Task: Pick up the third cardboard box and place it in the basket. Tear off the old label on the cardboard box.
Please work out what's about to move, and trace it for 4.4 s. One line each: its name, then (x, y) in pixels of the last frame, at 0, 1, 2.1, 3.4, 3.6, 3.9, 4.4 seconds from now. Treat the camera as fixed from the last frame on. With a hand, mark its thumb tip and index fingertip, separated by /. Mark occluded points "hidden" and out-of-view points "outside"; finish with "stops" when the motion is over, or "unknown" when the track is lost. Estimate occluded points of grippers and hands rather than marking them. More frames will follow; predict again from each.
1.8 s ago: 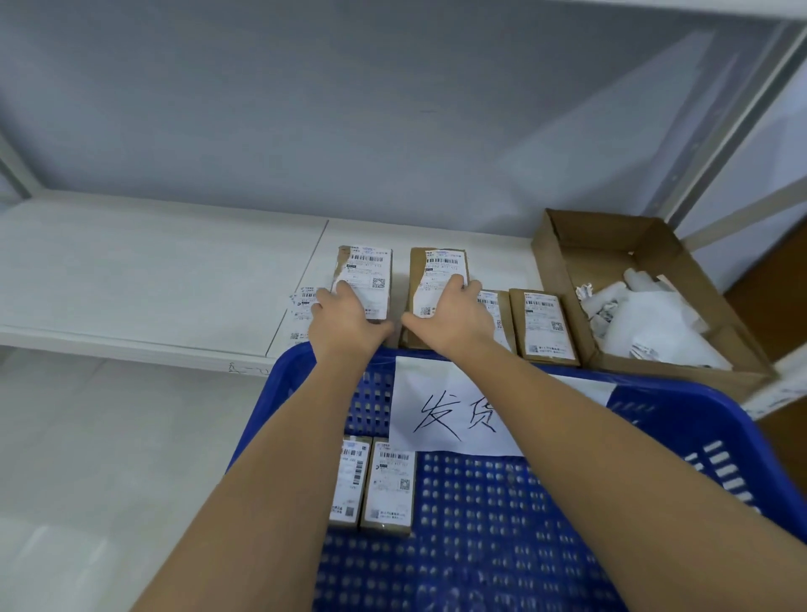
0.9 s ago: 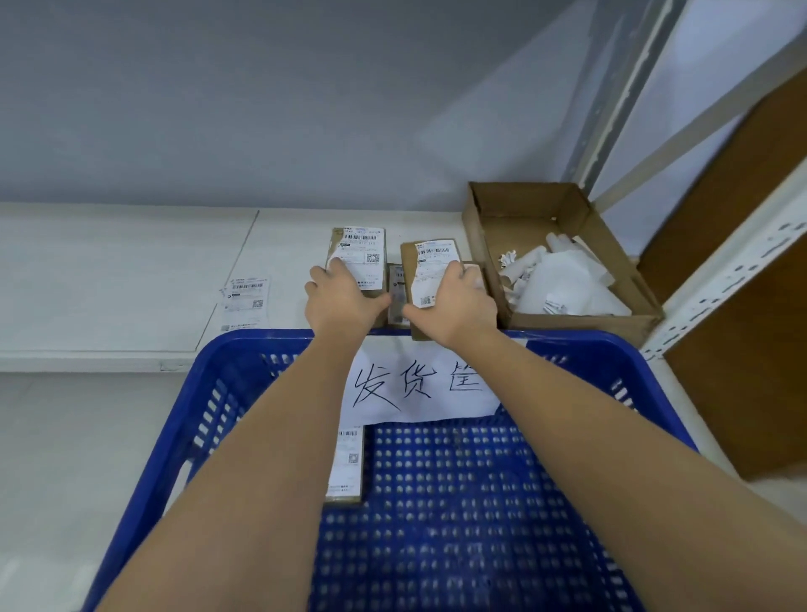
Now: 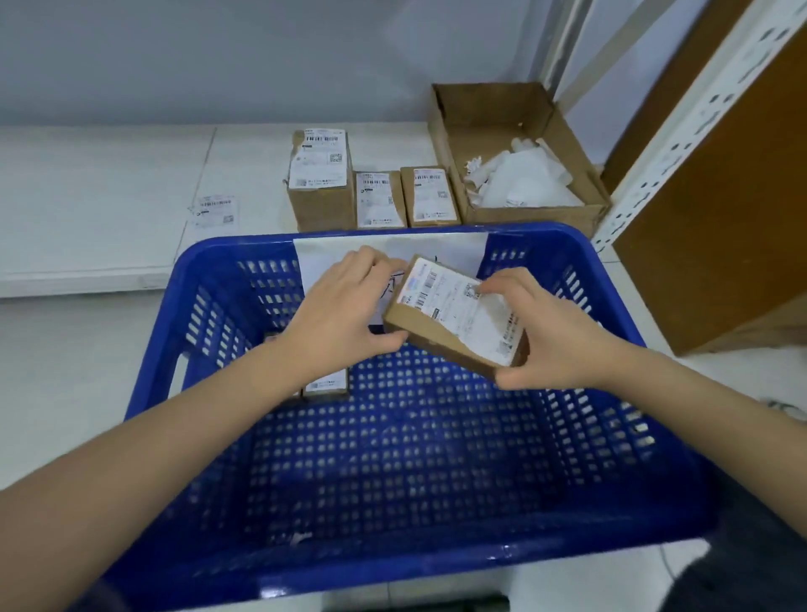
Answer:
small taped cardboard box: (456, 315) (448, 336) (438, 364) (435, 372) stops
white shipping label: (462, 308) (447, 326) (440, 355) (440, 365) stops
left hand: (405, 333)/(405, 257) (428, 388)/(381, 294) (405, 415)/(395, 321) (395, 439)/(391, 347) (392, 441)/(390, 347) stops
right hand: (489, 376)/(473, 287) (439, 353)/(443, 333) (418, 375)/(427, 361) (414, 389)/(422, 378) (416, 390)/(419, 384) stops

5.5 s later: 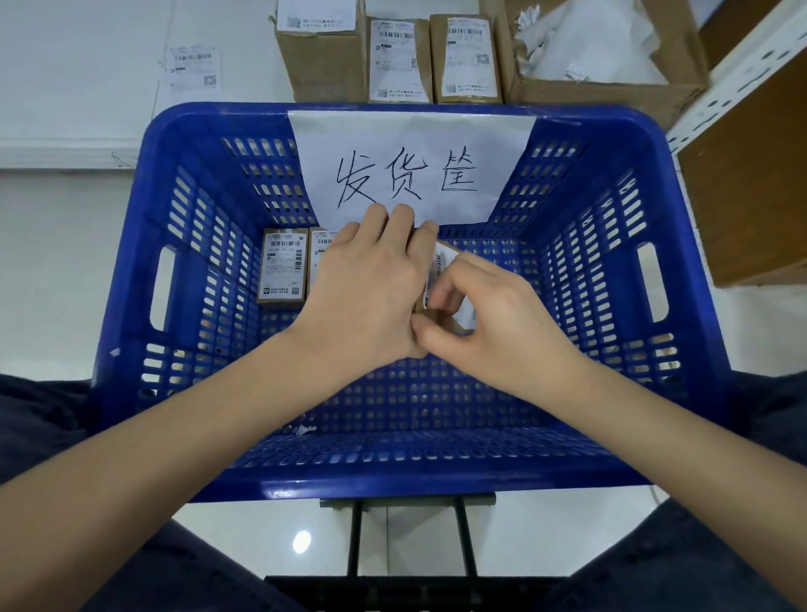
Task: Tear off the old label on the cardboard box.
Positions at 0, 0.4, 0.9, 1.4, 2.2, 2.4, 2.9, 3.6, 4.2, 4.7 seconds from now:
small taped cardboard box: (454, 289) (452, 286) (456, 288) (455, 284) (458, 281) (458, 283) (468, 275) (472, 287) (475, 286) (479, 281)
white shipping label: (455, 284) (456, 279) (456, 275) (456, 272) (460, 267) (463, 266) (477, 254) (471, 270) (471, 272) (475, 267)
left hand: (412, 336)/(402, 243) (400, 352)/(399, 244) (404, 352)/(405, 240) (404, 345)/(400, 235) (412, 343)/(412, 231) (411, 346)/(413, 236) (428, 331)/(422, 222) (421, 342)/(427, 231) (444, 327)/(432, 232) (448, 318)/(430, 225)
right hand: (419, 315)/(436, 308) (423, 298)/(439, 296) (439, 300)/(454, 307) (425, 299)/(430, 299) (425, 288)/(456, 300) (427, 284)/(455, 298) (443, 270)/(468, 300) (453, 263)/(477, 280) (454, 247)/(478, 281) (462, 242)/(477, 269)

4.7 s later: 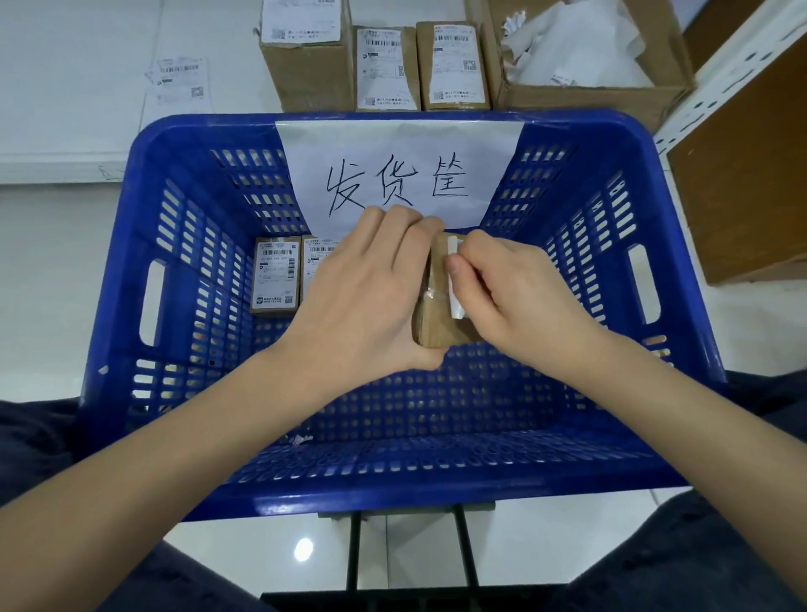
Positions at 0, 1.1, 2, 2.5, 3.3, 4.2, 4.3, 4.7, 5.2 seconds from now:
small taped cardboard box: (469, 290) (469, 283) (477, 293) (482, 273) (468, 257) (461, 260) (463, 260) (460, 265) (461, 278)
white shipping label: (464, 276) (470, 264) (476, 276) (477, 265) (481, 248) (476, 255) (479, 257) (479, 261) (478, 278)
left hand: (439, 328)/(419, 234) (437, 329)/(414, 224) (413, 363)/(397, 252) (431, 324)/(402, 211) (425, 312)/(391, 207) (406, 321)/(384, 203) (407, 318)/(387, 202) (413, 317)/(387, 213) (408, 331)/(396, 228)
right hand: (450, 252)/(466, 279) (456, 245)/(473, 277) (439, 267)/(457, 299) (473, 241)/(494, 281) (497, 218)/(486, 222) (470, 249)/(452, 249) (474, 258)/(459, 254) (479, 264)/(451, 264) (466, 276)/(457, 279)

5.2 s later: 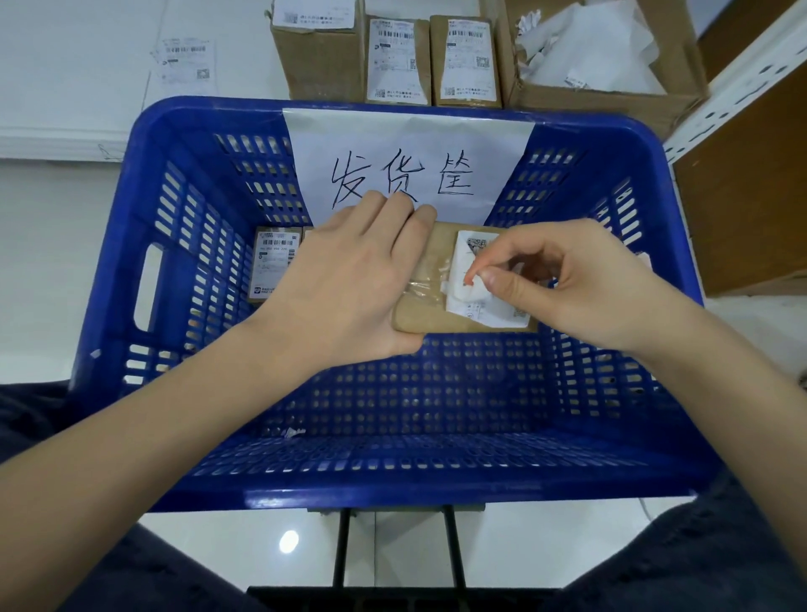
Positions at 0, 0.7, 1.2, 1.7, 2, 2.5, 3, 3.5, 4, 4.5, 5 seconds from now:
small taped cardboard box: (467, 278) (468, 280) (469, 285) (465, 271) (467, 279) (465, 293) (463, 274) (468, 289) (469, 276) (468, 252) (452, 241)
white shipping label: (485, 278) (485, 279) (487, 285) (478, 273) (480, 284) (481, 302) (475, 273) (456, 286) (474, 274) (486, 246) (481, 233)
left hand: (410, 328)/(403, 223) (421, 319)/(409, 222) (430, 321)/(413, 225) (422, 309)/(403, 215) (424, 319)/(408, 223) (426, 324)/(415, 233) (407, 321)/(399, 218) (411, 342)/(404, 214) (436, 320)/(402, 208) (427, 302)/(398, 190) (417, 294)/(440, 188)
right hand: (473, 275)/(464, 278) (489, 311)/(472, 309) (478, 296)/(474, 313) (473, 268)/(444, 263) (470, 272)/(440, 254) (461, 304)/(466, 277) (451, 283)/(472, 245) (436, 283)/(438, 293) (468, 256)/(475, 271) (497, 234)/(499, 243) (502, 215)/(506, 221)

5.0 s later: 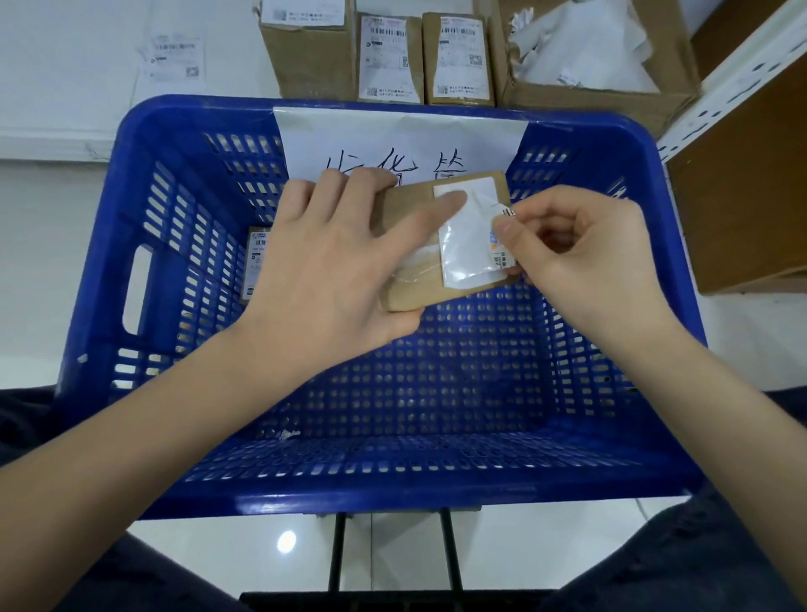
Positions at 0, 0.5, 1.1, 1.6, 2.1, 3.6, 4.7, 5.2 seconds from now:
small taped cardboard box: (444, 242) (441, 257) (438, 250) (445, 257) (446, 261) (438, 243) (444, 252) (445, 255)
white shipping label: (473, 233) (471, 250) (466, 242) (473, 251) (473, 256) (466, 234) (473, 242) (471, 247)
left hand: (410, 296)/(431, 188) (409, 308)/(431, 219) (411, 302)/(430, 207) (410, 306)/(435, 212) (406, 311)/(434, 218) (402, 292)/(424, 197) (417, 298)/(424, 227) (409, 301)/(409, 220)
right hand: (494, 215)/(498, 221) (495, 229)/(504, 244) (468, 228)/(469, 222) (469, 237)/(474, 254) (468, 234)/(464, 246) (469, 232)/(471, 251) (476, 232)/(482, 260) (445, 241)/(463, 244)

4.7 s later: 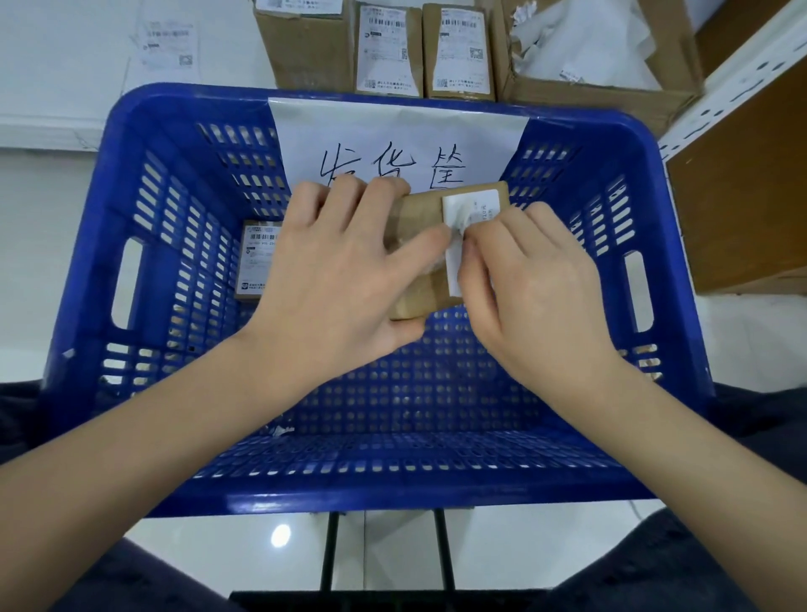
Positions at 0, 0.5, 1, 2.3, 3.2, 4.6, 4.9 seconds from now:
small taped cardboard box: (441, 250) (442, 253) (445, 270) (440, 269) (449, 249) (430, 256) (435, 259)
white shipping label: (470, 240) (468, 244) (474, 266) (463, 264) (487, 244) (469, 248) (474, 251)
left hand: (413, 296)/(421, 223) (405, 299)/(406, 217) (414, 308)/(412, 227) (405, 308)/(400, 235) (415, 299)/(403, 205) (399, 300)/(392, 226) (401, 301)/(395, 223)
right hand: (474, 230)/(479, 258) (442, 238)/(461, 242) (456, 227)/(463, 252) (436, 253)/(459, 257) (484, 231)/(502, 234) (459, 236)/(471, 222) (459, 235)/(481, 249)

